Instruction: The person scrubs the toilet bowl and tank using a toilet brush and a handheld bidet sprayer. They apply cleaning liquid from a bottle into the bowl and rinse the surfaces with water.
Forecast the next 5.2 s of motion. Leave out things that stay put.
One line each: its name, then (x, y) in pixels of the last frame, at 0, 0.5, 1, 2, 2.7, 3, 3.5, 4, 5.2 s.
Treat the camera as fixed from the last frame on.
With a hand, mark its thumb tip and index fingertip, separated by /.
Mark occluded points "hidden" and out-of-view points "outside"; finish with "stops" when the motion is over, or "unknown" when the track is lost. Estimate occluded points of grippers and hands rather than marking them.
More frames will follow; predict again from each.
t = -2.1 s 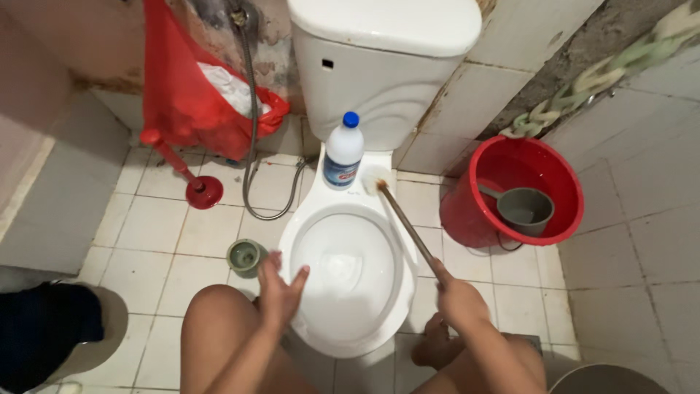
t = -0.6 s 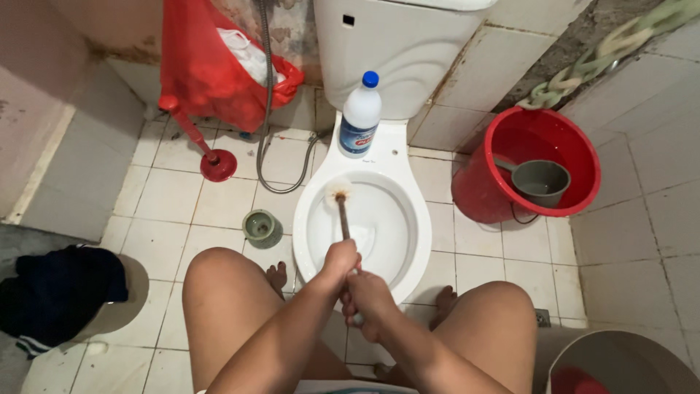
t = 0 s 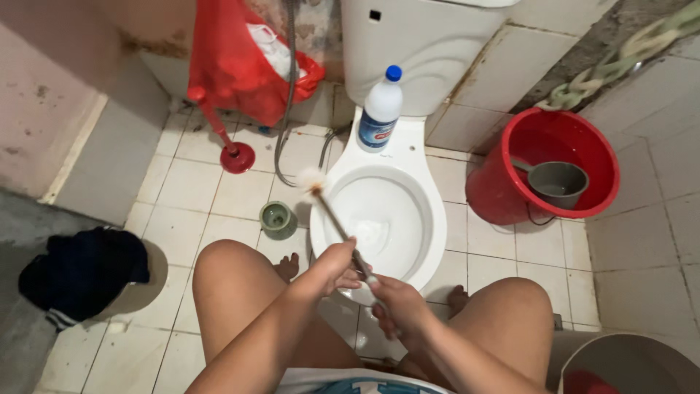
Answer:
toilet brush with white bristles: (343, 234) (401, 302) (472, 254) (447, 187) (452, 203) (370, 178) (452, 241) (383, 265) (387, 262)
left hand: (350, 242)/(360, 259) (321, 237)/(312, 227) (322, 254)/(318, 252) (328, 255)/(325, 255) (329, 255)/(323, 256) (317, 244)/(312, 239) (298, 231)/(298, 232) (299, 235)/(299, 234) (324, 242)/(320, 243)
right hand: (377, 284)/(367, 285) (439, 337)/(423, 311) (519, 258)/(500, 251) (488, 163)/(492, 159) (487, 183)/(491, 172) (390, 165)/(395, 168) (491, 245)/(496, 251) (427, 285)/(427, 285) (401, 286)/(403, 282)

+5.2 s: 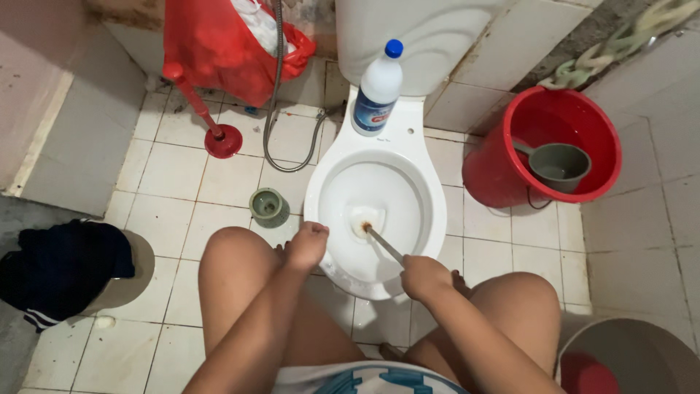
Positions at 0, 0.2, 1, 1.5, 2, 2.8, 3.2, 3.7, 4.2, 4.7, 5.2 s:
toilet brush with white bristles: (392, 250) (382, 236) (388, 239) (395, 235) (390, 277) (392, 257) (393, 278) (413, 218) (377, 257) (397, 233) (424, 209)
left hand: (326, 229)/(321, 230) (333, 226)/(328, 228) (322, 220)/(322, 220) (320, 221)/(316, 222) (317, 214)/(316, 219) stops
right hand: (407, 273)/(408, 269) (399, 259)/(397, 259) (406, 280)/(406, 265) (423, 264)/(415, 244) (440, 319)/(420, 292) (439, 287)/(417, 265) (438, 317)/(414, 287) (434, 246)/(429, 235) (398, 292)/(397, 275) (421, 266)/(415, 248) (465, 248)/(449, 224)

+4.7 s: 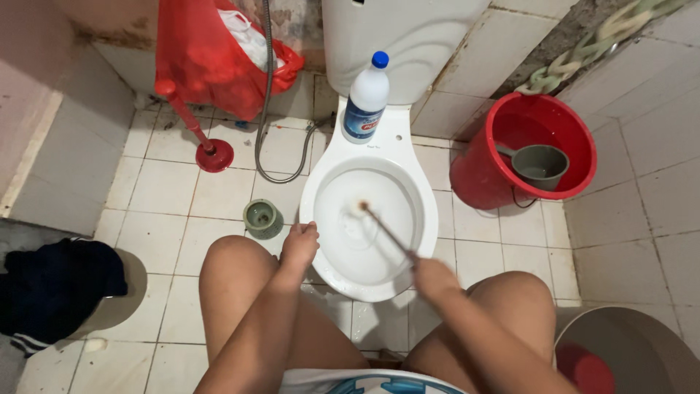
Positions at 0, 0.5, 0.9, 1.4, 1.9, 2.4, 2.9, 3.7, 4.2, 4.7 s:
toilet brush with white bristles: (393, 236) (417, 212) (414, 209) (412, 268) (427, 239) (408, 271) (406, 267) (437, 212) (376, 230) (414, 201)
right hand: (417, 268)/(411, 250) (459, 247)/(442, 226) (461, 235)/(444, 217) (448, 297)/(444, 275) (465, 270)/(453, 251) (455, 295)/(438, 278) (466, 290)/(444, 269) (481, 240)/(466, 219) (400, 266)/(395, 247) (449, 231)/(440, 221)

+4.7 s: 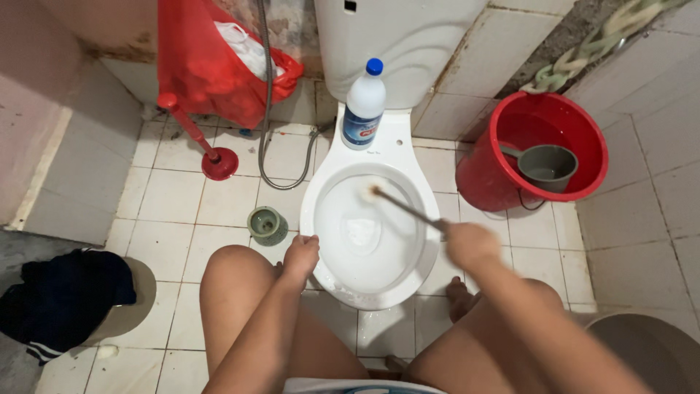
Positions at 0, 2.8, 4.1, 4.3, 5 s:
toilet brush with white bristles: (412, 210) hidden (357, 215) (360, 213) (347, 200)
chrome handheld bidet sprayer: hidden (316, 58) (379, 256) (378, 253) (365, 245)
left hand: (315, 237)/(313, 241) (325, 32)/(310, 25) (408, 222)/(404, 235) (401, 213)/(395, 230) (386, 205)/(387, 210)

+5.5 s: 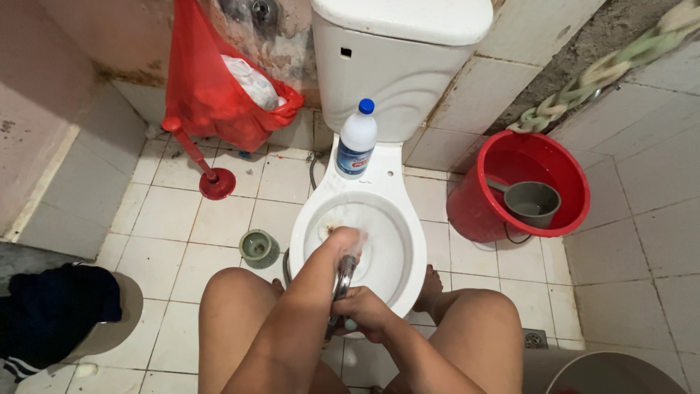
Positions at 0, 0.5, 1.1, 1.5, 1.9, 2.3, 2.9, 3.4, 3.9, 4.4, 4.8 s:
toilet brush with white bristles: (330, 230) (328, 234) (329, 232) (348, 319) (348, 319) (348, 317) (344, 314) (339, 311) (350, 295) (386, 295) (387, 308)
chrome handheld bidet sprayer: (342, 280) (340, 281) (338, 281) (340, 280) (338, 279) (338, 279) (332, 279) (327, 276) (340, 282) (338, 293) (272, 232)
left hand: (363, 228)/(364, 240) (371, 235)/(364, 245) (361, 230)/(369, 246) (363, 227)/(359, 237) (360, 234)/(360, 238) (359, 232)/(355, 241) (359, 233)/(354, 238) (360, 229)/(353, 249) (344, 291)/(345, 278) (353, 287)/(354, 294) (278, 217)/(282, 235)
right hand: (328, 309)/(328, 311) (325, 310)/(328, 313) (325, 311)/(325, 311) (325, 308)/(325, 308) (325, 310)/(327, 310) (325, 308)/(325, 308) (320, 303)/(325, 306) (318, 305)/(318, 304) (346, 286)/(334, 292) (412, 316)/(390, 311) (411, 329)/(393, 322)

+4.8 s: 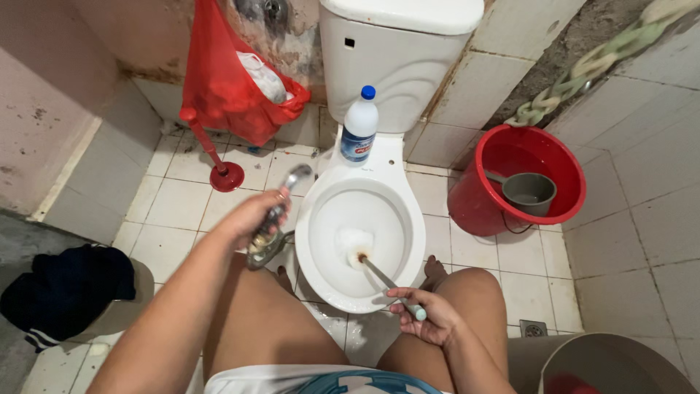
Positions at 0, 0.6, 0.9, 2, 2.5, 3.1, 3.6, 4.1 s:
toilet brush with white bristles: (386, 281) (386, 281) (385, 282) (389, 286) (408, 269) (412, 269) (401, 279) (395, 279)
chrome handheld bidet sprayer: (279, 204) (309, 178) (333, 164) (265, 244) (306, 294) (374, 293) (373, 218) (313, 194)
left hand: (285, 189)/(288, 207) (322, 159)/(318, 178) (346, 151)/(336, 173) (284, 234)/(263, 252) (323, 296)/(301, 302) (387, 293)/(358, 302) (385, 209)/(372, 228) (326, 183)/(316, 205)
right hand: (408, 301)/(391, 295) (406, 301)/(388, 294) (404, 303)/(387, 298) (411, 303)/(398, 290) (441, 298)/(427, 289) (441, 304)/(424, 284) (424, 306)/(408, 292) (416, 305)/(400, 290)

